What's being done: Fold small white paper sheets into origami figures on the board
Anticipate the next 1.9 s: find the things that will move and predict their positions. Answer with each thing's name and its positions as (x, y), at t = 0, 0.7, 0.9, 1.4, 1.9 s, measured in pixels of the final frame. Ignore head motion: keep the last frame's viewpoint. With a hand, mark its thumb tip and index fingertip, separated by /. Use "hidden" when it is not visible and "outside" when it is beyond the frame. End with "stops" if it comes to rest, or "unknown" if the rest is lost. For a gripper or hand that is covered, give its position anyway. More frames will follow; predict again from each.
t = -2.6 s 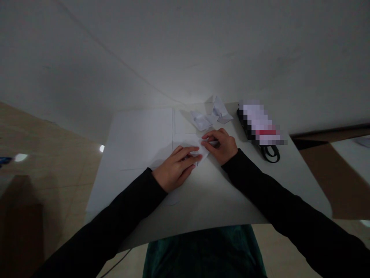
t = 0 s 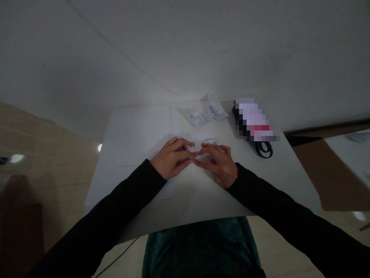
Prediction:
right hand: (212, 162)/(193, 163) (214, 163)/(200, 158) (222, 157)/(206, 152) (204, 166)/(192, 162) (211, 161)/(197, 159)

